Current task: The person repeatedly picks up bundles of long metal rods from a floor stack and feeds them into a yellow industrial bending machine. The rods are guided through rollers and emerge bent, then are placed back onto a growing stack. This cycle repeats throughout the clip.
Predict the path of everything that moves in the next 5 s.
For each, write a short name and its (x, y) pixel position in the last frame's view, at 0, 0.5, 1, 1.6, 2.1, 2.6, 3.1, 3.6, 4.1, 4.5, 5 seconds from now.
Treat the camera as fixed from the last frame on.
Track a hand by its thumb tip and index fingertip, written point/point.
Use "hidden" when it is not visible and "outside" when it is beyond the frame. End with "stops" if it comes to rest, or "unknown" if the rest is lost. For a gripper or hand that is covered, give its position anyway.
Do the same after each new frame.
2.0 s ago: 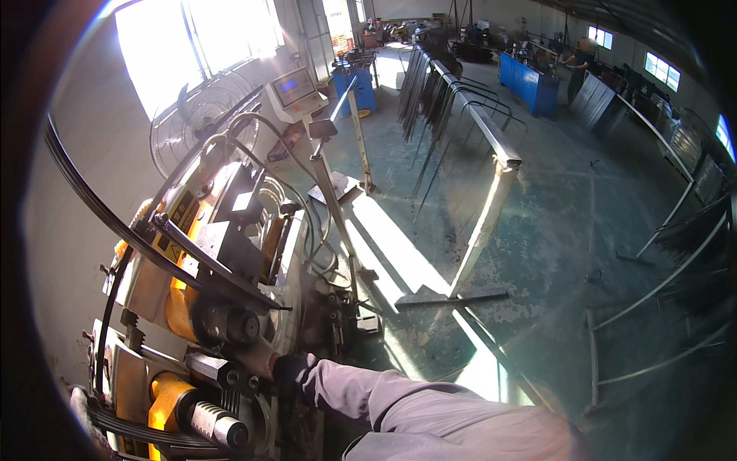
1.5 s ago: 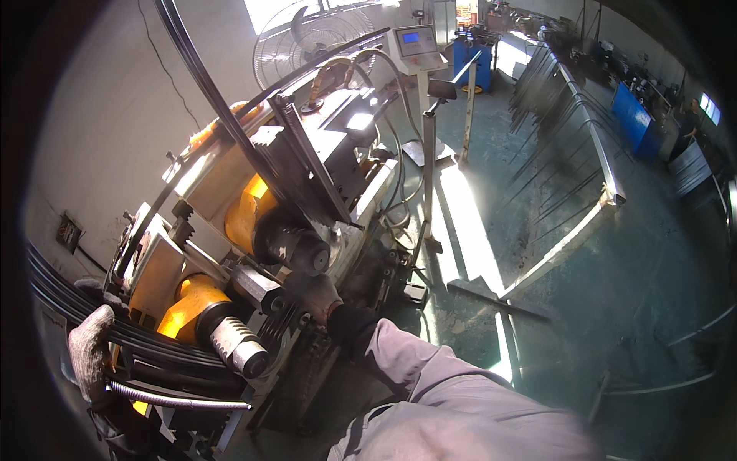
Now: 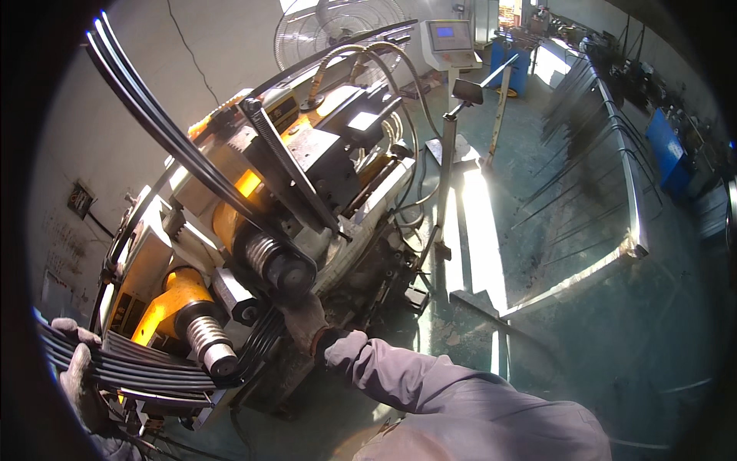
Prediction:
bundle of dark metal rods: (267, 337) (584, 317) (632, 203) hidden hidden hidden hidden hidden hidden hidden hidden
left hand: (84, 352)/(75, 327) outside/(293, 445) (435, 405)/(426, 391) outside/(447, 458) unknown
right hand: (275, 302)/(276, 289) (583, 301)/(582, 302) (638, 198)/(639, 197) (513, 361)/(508, 354) (393, 408)/(389, 400) outside outside outside outside outside outside

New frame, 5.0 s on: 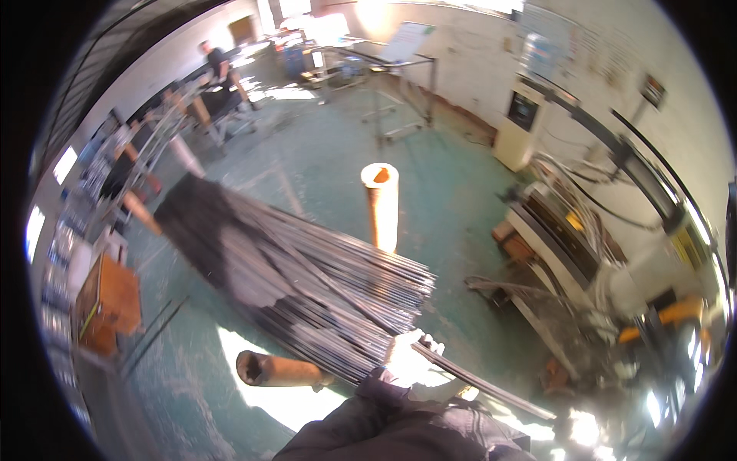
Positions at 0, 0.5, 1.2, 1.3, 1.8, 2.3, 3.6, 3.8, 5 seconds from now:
bundle of dark metal rods: (346, 297) (548, 379) (653, 364) (656, 358) (654, 360) (657, 373) (664, 346) (662, 340) (633, 389)
left hand: (417, 328)/(419, 333) (530, 317)/(530, 323) (599, 239)/(600, 247) (600, 242)/(602, 249) (626, 264)/(628, 269) (628, 254)/(628, 260) (598, 241)/(602, 243) (558, 196)/(561, 199) (512, 213)/(520, 218)
right hand: (558, 421)/(565, 415) (611, 440)/(612, 437) (665, 399)/(666, 396) (670, 392)/(671, 387) (661, 378)/(659, 378) (657, 377)/(660, 376) (609, 420)/(602, 422) (582, 426)/(575, 428) (588, 397)/(581, 400)

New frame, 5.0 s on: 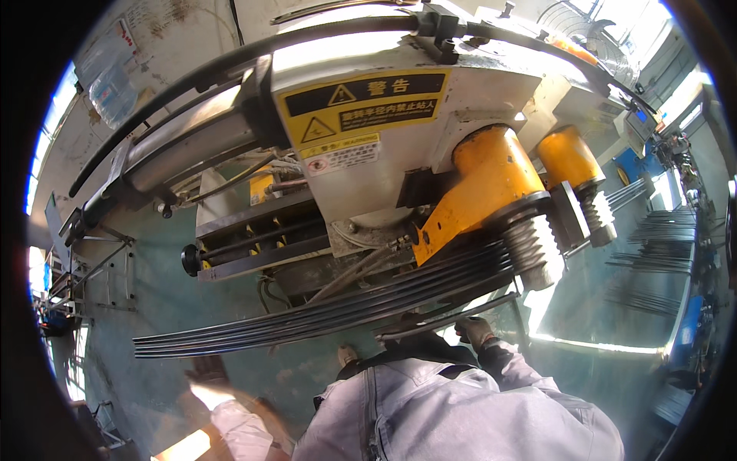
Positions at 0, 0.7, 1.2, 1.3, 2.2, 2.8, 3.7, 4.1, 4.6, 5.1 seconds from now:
bundle of dark metal rods: (489, 265) (489, 265) (489, 265) (489, 265) (507, 233) (486, 244) (475, 244) (474, 252) (479, 240) (475, 241)
left hand: (186, 369)/(195, 347) (321, 344)/(324, 333) (263, 346)/(265, 347) (236, 343)/(243, 358) (146, 134)/(155, 81) (648, 91)/(639, 51) (649, 99)/(638, 57) (655, 63)/(630, 19) (661, 58)/(638, 43) (650, 83)/(615, 62)
right hand: (459, 318)/(457, 326) (483, 310)/(481, 317) (555, 267)/(545, 259) (561, 253)/(549, 244) (555, 213)/(551, 203) (548, 220)/(547, 203) (544, 216)/(545, 199) (544, 214)/(544, 198) (545, 216)/(536, 208) (539, 219)/(533, 209)

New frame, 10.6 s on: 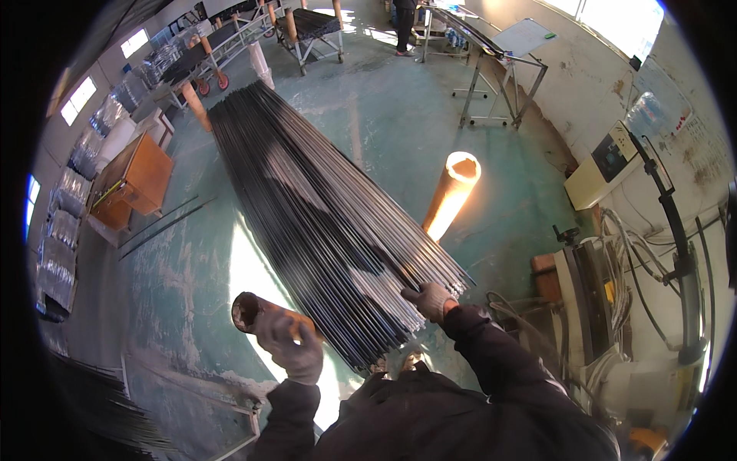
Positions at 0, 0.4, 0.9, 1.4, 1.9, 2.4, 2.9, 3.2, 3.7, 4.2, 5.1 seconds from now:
bundle of dark metal rods: (336, 210) (350, 257) (393, 309) (545, 426) (583, 450) (598, 448) (601, 458) outside outside outside (669, 419)
left hand: (299, 321)/(294, 319) (362, 276)/(370, 283) (432, 316)/(436, 318) (592, 424)/(597, 418) (624, 346)/(629, 345) (619, 342)/(628, 336) (630, 342)/(631, 348) (626, 343)/(623, 349) (630, 341)/(627, 342) (626, 378)/(623, 381) (597, 215)/(596, 216)
right hand: (404, 296)/(419, 302) (467, 432)/(477, 430) outside outside outside outside outside outside outside outside outside

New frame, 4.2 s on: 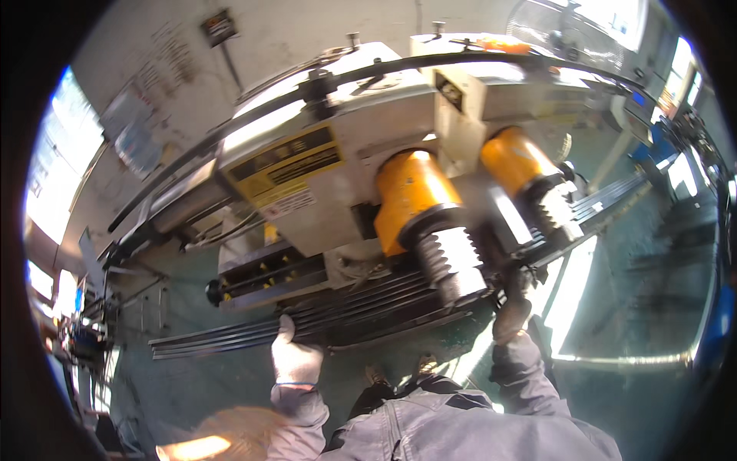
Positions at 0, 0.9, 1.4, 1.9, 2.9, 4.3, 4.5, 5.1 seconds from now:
bundle of dark metal rods: (478, 274) (238, 351) (250, 324) (480, 271) (480, 271) (486, 259) (477, 257) (486, 271)
left hand: (279, 316)/(293, 304) (157, 345)/(162, 334) (147, 351)/(162, 339) (300, 357)/(295, 353) (236, 336)/(248, 342) (289, 47)/(293, 56) (384, 51)/(376, 61) (401, 46)/(387, 51)
right hand: (508, 279)/(508, 274) (479, 380)/(476, 387) (451, 372)/(452, 375) (482, 336)/(483, 337) (530, 254)/(516, 247) (511, 223)/(504, 211) stops

